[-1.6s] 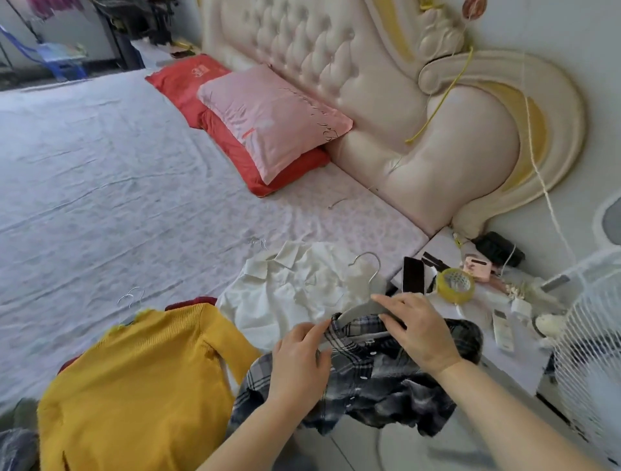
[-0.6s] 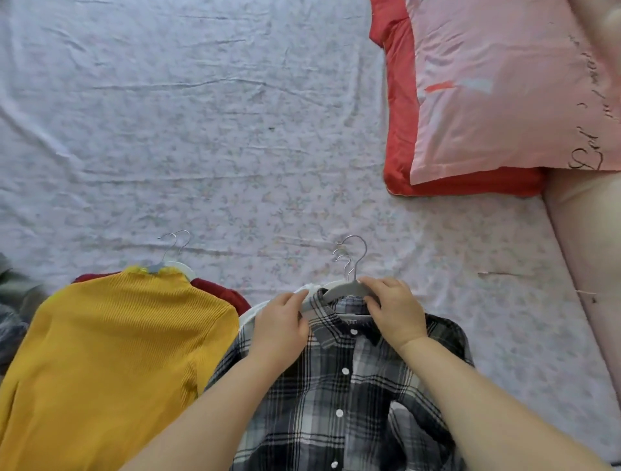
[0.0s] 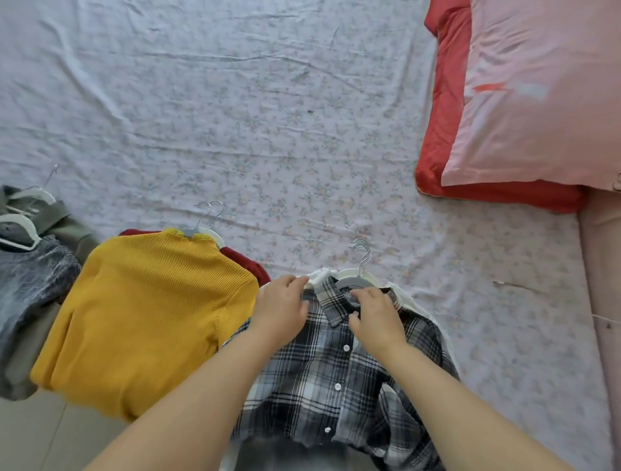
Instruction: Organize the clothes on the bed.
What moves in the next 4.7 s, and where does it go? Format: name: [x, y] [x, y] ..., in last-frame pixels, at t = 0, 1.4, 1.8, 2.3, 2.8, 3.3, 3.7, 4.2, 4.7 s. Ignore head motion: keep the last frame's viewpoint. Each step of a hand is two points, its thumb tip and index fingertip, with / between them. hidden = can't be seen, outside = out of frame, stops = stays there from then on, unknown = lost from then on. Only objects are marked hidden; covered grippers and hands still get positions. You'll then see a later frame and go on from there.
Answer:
black and white plaid shirt on hanger: [340, 379] hidden hidden hidden hidden hidden hidden hidden [400, 364]
left hand: [307, 293]/[306, 268] outside outside outside outside outside outside outside outside
right hand: [350, 308]/[351, 286] outside outside outside outside outside outside outside outside

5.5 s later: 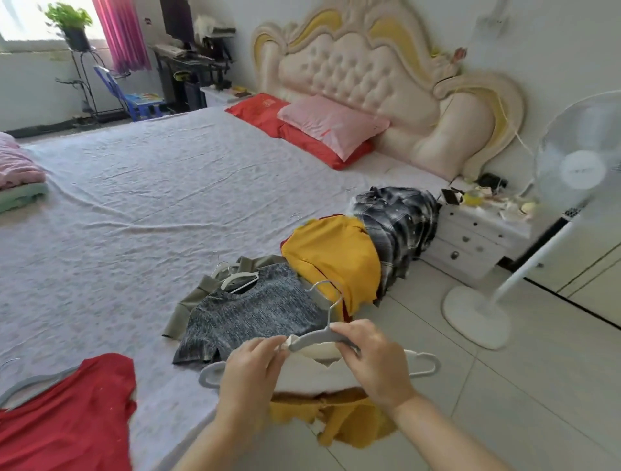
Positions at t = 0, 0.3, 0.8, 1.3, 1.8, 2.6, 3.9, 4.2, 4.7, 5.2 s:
yellow buttoned cardigan with white top on hanger: [325, 398] [404, 358] [400, 275] [378, 230] [354, 229] [334, 252] [318, 246] stops
dark gray flecked T-shirt on hanger: [254, 316] [254, 316] [254, 316] [254, 316] [254, 316] [254, 316] [254, 316] [254, 316] [253, 314] [245, 299]
left hand: [286, 350]/[286, 346] [371, 292]/[369, 284] [393, 220]/[390, 216] [370, 180]/[362, 184] [325, 181]/[319, 181] [302, 219]/[294, 217] [248, 240]/[234, 242] [215, 270]/[205, 269] [215, 288]/[206, 283] [203, 277]/[194, 273]
right hand: [337, 345]/[331, 324] [421, 283]/[411, 269] [427, 221]/[422, 208] [390, 175]/[384, 167] [343, 173]/[339, 168] [315, 213]/[310, 211] [269, 227]/[262, 225] [245, 254]/[240, 252] [244, 275]/[243, 272] [232, 259]/[229, 256]

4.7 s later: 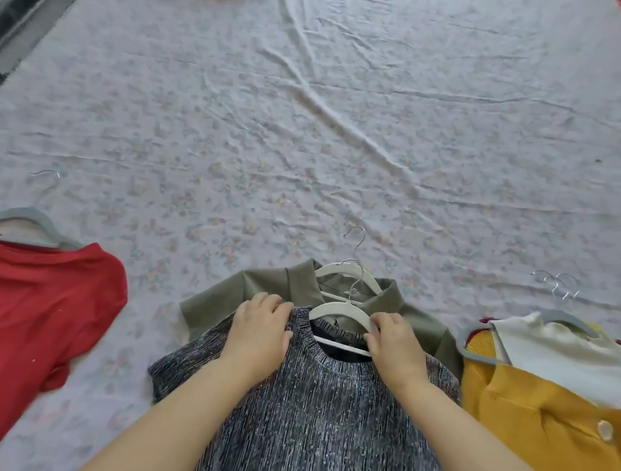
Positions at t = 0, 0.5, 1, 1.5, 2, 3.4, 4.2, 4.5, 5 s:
dark gray flecked T-shirt on hanger: [315, 408] [326, 376] [324, 378] [328, 441] outside hidden outside outside outside
olive green collared shirt on hanger: [281, 286] [281, 286] [221, 289] [278, 296] hidden hidden outside outside [118, 344]
left hand: [295, 321]/[294, 290] [295, 281]/[292, 255] [296, 278]/[290, 253] [246, 318]/[252, 297] unknown
right hand: [366, 328]/[370, 318] [371, 285]/[373, 271] [353, 279]/[359, 262] [364, 321]/[362, 296] unknown

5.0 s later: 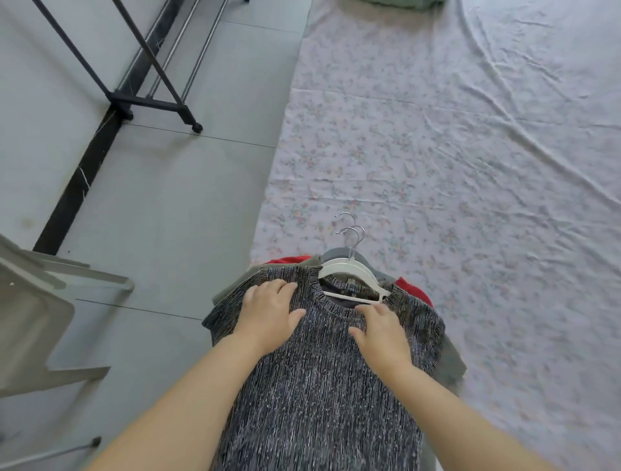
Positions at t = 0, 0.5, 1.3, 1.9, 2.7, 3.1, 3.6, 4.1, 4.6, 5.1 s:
dark gray flecked T-shirt on hanger: [320, 384] outside stops
left hand: [303, 302]/[295, 274] [325, 410]/[331, 345] unknown
right hand: [350, 320]/[358, 300] [396, 455]/[423, 409] unknown

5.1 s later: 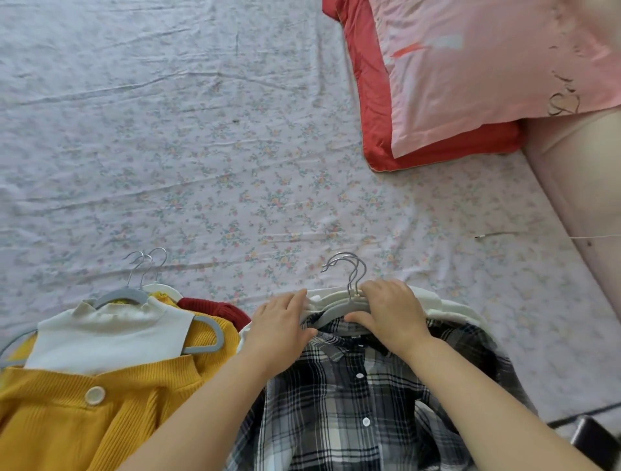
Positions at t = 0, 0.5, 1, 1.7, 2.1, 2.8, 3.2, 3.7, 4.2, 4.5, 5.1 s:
black and white plaid shirt on hanger: [359, 403] outside hidden hidden hidden hidden hidden hidden hidden outside outside
white shirts on hangers: [441, 306] [608, 456] hidden hidden hidden hidden hidden hidden outside outside outside
left hand: [318, 319]/[305, 277] [344, 382]/[336, 312] unknown
right hand: [341, 312]/[361, 295] [389, 411]/[429, 369] unknown

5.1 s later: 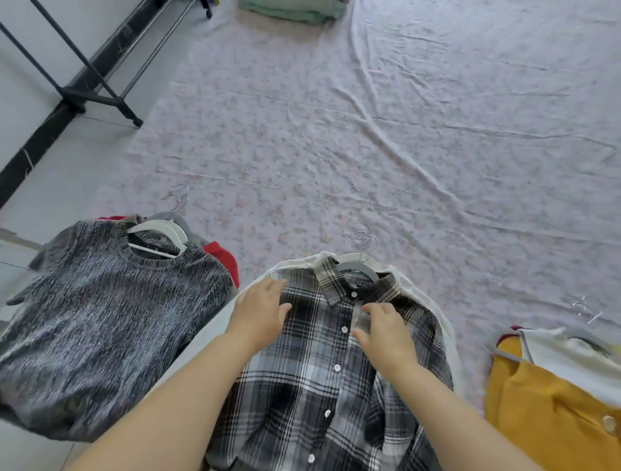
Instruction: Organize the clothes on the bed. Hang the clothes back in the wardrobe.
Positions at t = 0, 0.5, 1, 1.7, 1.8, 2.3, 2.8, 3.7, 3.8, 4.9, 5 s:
dark gray flecked T-shirt on hanger: [112, 325] [112, 325] [112, 325] [112, 325] [132, 313] [89, 307] outside hidden hidden hidden hidden
left hand: [290, 298]/[284, 272] [220, 324]/[217, 292] [7, 292]/[22, 258] [62, 239]/[75, 220] [78, 240]/[91, 222] [55, 226]/[61, 200] outside unknown
right hand: [351, 322]/[363, 302] [302, 354]/[317, 320] [119, 329]/[149, 294] [143, 240]/[159, 227] [157, 237]/[170, 229] [106, 232]/[107, 222] outside unknown

